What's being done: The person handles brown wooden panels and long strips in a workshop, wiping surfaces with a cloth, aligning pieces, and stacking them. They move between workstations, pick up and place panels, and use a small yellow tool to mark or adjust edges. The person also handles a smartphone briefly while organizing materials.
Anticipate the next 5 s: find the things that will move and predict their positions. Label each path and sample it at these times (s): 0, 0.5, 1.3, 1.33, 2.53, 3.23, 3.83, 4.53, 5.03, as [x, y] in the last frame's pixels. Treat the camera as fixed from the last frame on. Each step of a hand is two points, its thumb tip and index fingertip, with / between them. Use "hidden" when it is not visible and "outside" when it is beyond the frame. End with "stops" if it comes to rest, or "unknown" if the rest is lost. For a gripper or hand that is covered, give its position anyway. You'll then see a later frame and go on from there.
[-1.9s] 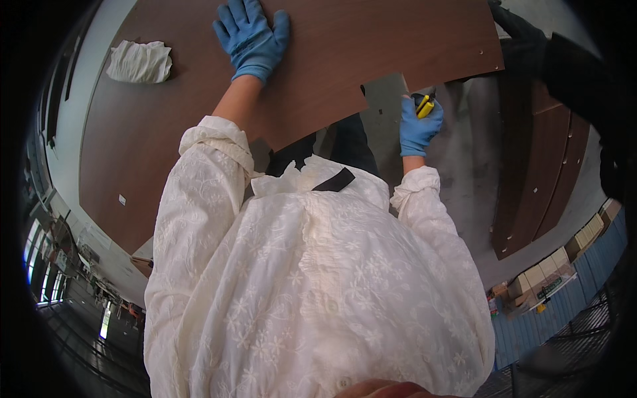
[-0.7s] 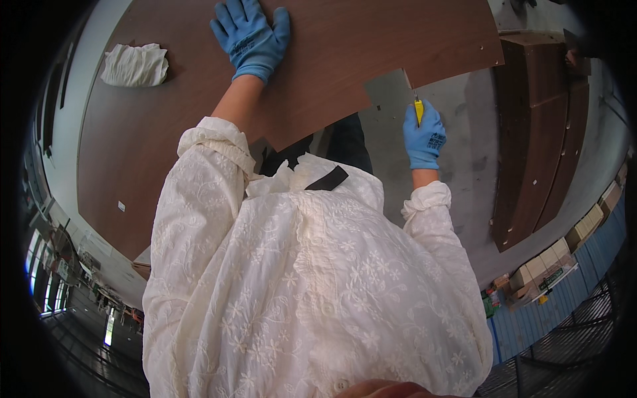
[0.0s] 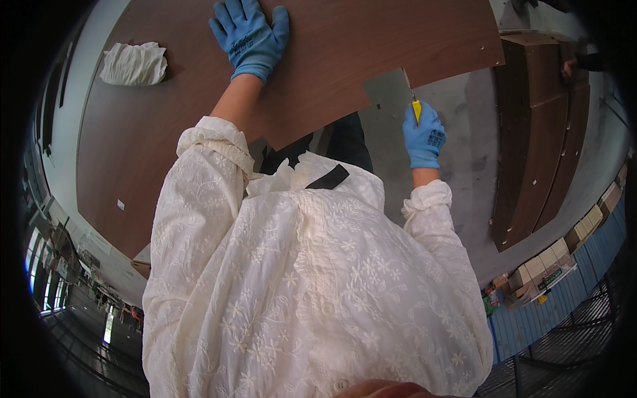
yellow utility knife: [417, 109] [416, 107] [427, 100] [427, 95] outside hidden hidden hidden hidden
right hand: [409, 107]/[419, 103] [405, 104]/[414, 105] [401, 102]/[418, 100] [401, 96]/[419, 94] outside [312, 34]/[315, 21] [361, 150]/[362, 141] [382, 190]/[379, 188] [351, 196]/[348, 192]

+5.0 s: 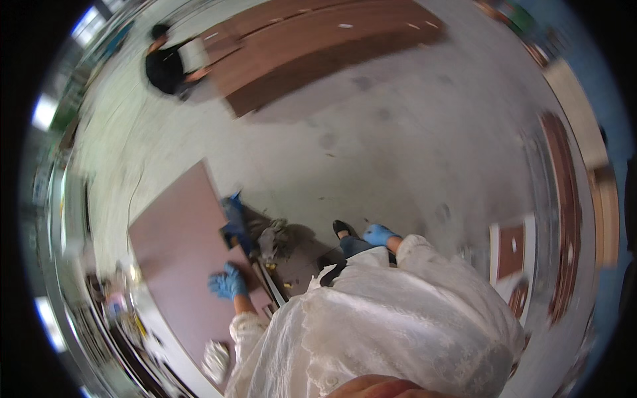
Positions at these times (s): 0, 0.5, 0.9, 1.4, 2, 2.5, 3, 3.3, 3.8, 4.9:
square brown wooden panel with groove and white label: [511, 250] [511, 250] [511, 250] [511, 250] [509, 250] [521, 246] [544, 208] [532, 185] [493, 154] [324, 80]
left hand: [227, 262]/[210, 276] [245, 218]/[221, 216] [372, 186]/[351, 172] [461, 189]/[453, 181] [498, 231]/[489, 220] [519, 232]/[510, 231] [527, 206]/[521, 204] [508, 198]/[502, 193] [464, 186]/[458, 178] [309, 130]/[318, 114]
right hand: [365, 235]/[367, 237] [421, 256]/[421, 260] [452, 262]/[450, 266] [492, 267]/[492, 274] [498, 273]/[493, 281] [509, 273]/[499, 281] [536, 231]/[538, 230] [513, 209]/[518, 199] [484, 177]/[481, 157] [362, 84]/[344, 86]

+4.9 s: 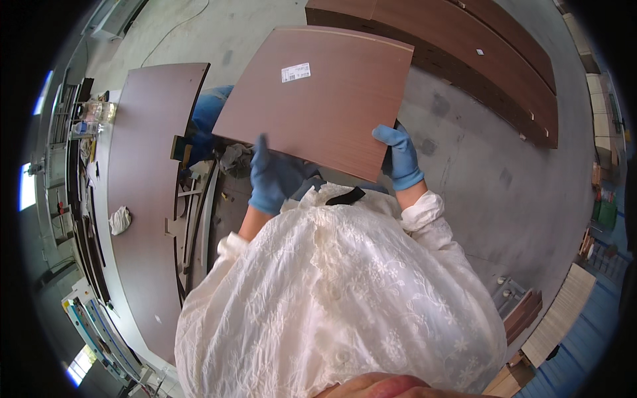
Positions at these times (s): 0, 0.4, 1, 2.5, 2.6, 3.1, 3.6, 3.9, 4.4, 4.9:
square brown wooden panel with groove and white label: [320, 99] [324, 82] [342, 89] [339, 79] [341, 78] [345, 71] [306, 6] [326, 73] [365, 50] [370, 49]
left hand: [261, 137]/[294, 124] [294, 124]/[301, 112] [321, 135]/[326, 126] [329, 95]/[312, 51] [273, 79]/[256, 64] [296, 40]/[272, 20] [228, 65]/[269, 54] [259, 88]/[278, 77] [305, 87]/[315, 75] [327, 86]/[332, 72]
right hand: [379, 131]/[369, 110] [392, 97]/[385, 68] [382, 62]/[389, 40] [410, 88]/[399, 75] [411, 88]/[400, 75] [407, 87]/[396, 74] [371, 68]/[358, 44] [358, 117]/[339, 97] [290, 68]/[273, 31] [361, 24]/[358, 9]

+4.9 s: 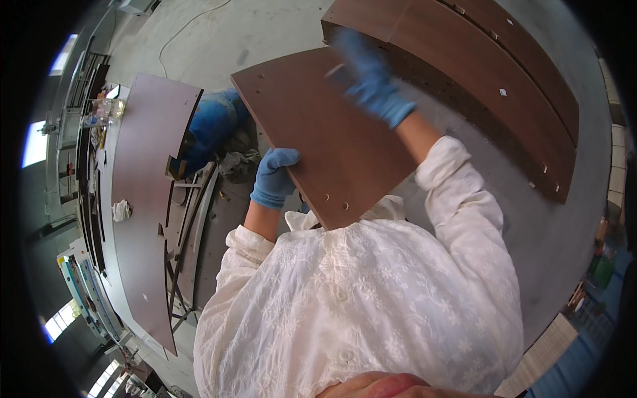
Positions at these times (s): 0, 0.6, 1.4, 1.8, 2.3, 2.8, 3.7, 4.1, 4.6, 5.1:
square brown wooden panel with groove and white label: [326, 132] [303, 104] [279, 42] [303, 19] outside [366, 15] stops
left hand: [288, 159]/[299, 138] [262, 137]/[272, 116] [241, 63]/[252, 52] [262, 25]/[270, 20] outside [324, 15]/[316, 20] [331, 16]/[327, 19] [323, 18]/[316, 17] [324, 26]/[319, 28] [325, 25]/[322, 27]
right hand: [339, 81]/[340, 59] [379, 83]/[377, 61] [309, 50]/[308, 30] [394, 57]/[396, 34] outside/[401, 1] [397, 4]/[395, 13] [389, 15]/[396, 21] [381, 18]/[388, 14] [355, 39]/[362, 27] [356, 40]/[362, 27]

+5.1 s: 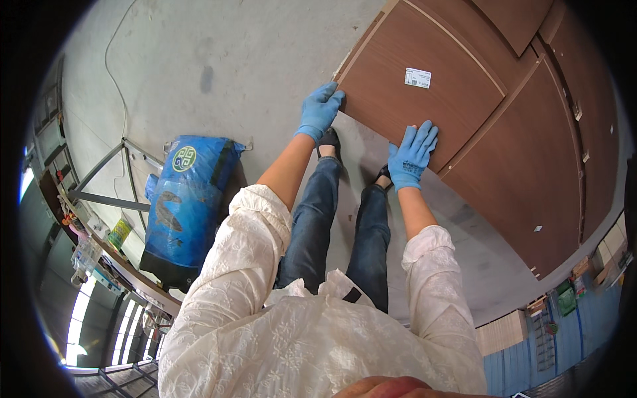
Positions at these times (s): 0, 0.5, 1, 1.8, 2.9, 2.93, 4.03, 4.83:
square brown wooden panel with groove and white label: [421, 85] [422, 86] [423, 88] [419, 88] [405, 103] [405, 103] [405, 103] [411, 94]
left hand: [340, 93]/[334, 85] [343, 95]/[338, 89] [345, 95]/[341, 87] [338, 90]/[334, 84] [324, 81]/[327, 70] [324, 80]/[327, 69] [315, 89]/[326, 77] [334, 102]/[334, 89]
right hand: [392, 144]/[413, 125] [394, 146]/[415, 126] [397, 146]/[414, 128] [312, 168]/[316, 144] [422, 159]/[437, 151] stops

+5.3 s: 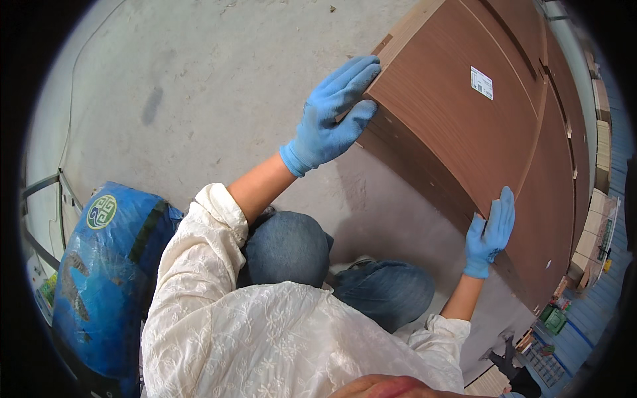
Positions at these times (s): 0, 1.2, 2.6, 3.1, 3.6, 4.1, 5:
square brown wooden panel with groove and white label: [466, 104] [465, 93] [483, 105] [483, 105] [483, 105] [483, 105] hidden
left hand: [369, 104]/[379, 70] [362, 98]/[376, 70] [331, 280]/[345, 240] [306, 309]/[302, 296] [208, 384]/[204, 358] [126, 377]/[137, 358] unknown
right hand: [484, 210]/[497, 194] [486, 215]/[498, 198] [413, 305]/[415, 296] [407, 334]/[402, 326] [365, 385]/[358, 375] [456, 209]/[443, 213] unknown

